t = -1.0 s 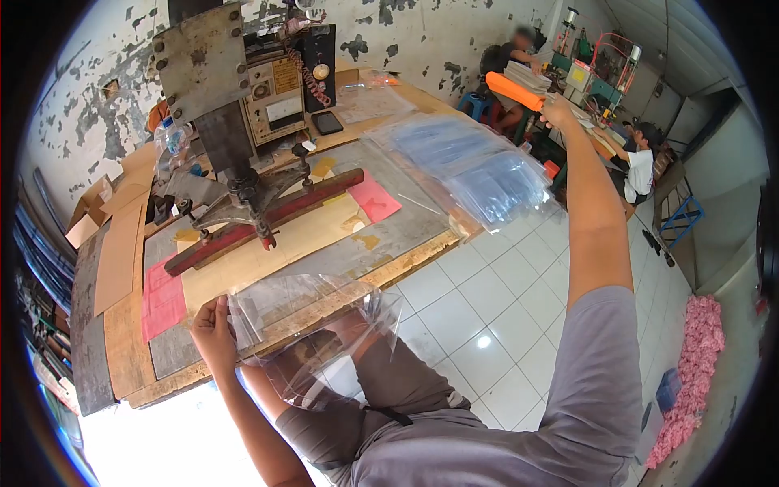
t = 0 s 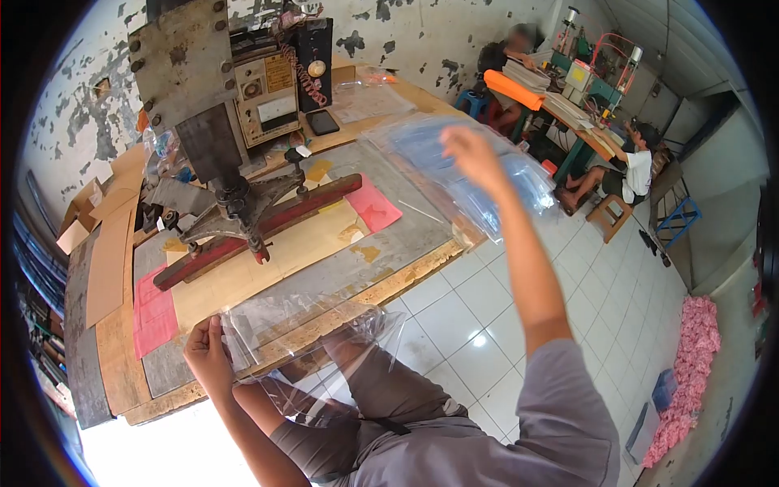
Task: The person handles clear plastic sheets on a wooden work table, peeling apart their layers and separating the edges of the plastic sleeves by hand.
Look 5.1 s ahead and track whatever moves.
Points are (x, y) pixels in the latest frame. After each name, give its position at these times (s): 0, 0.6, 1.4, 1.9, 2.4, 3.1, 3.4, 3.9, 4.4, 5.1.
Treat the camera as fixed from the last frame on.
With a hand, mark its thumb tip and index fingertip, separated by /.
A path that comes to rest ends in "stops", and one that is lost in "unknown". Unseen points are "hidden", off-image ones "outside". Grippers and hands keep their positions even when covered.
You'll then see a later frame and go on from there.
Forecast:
right hand: (448, 139)/(445, 134) (337, 288)/(331, 279) (335, 292)/(327, 282) (335, 294)/(326, 284) stops

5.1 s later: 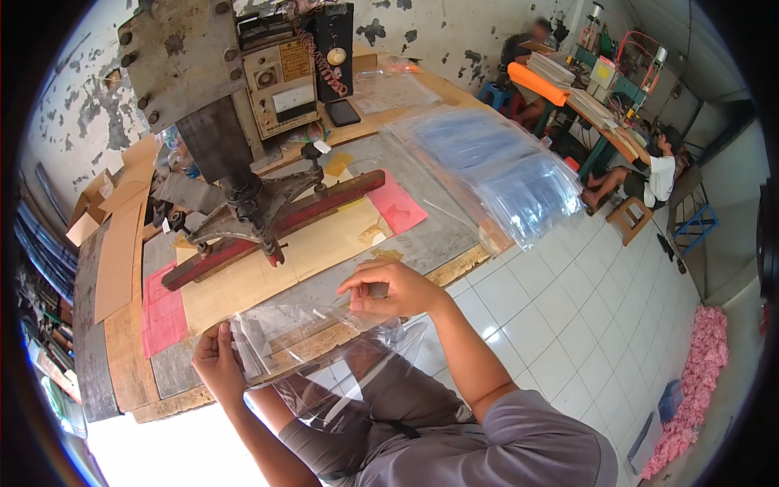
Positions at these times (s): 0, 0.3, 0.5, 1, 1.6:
right hand: (353, 311)/(345, 295) (354, 310)/(344, 295) (353, 310)/(345, 295) (353, 311)/(343, 296) (382, 335)/(336, 299)

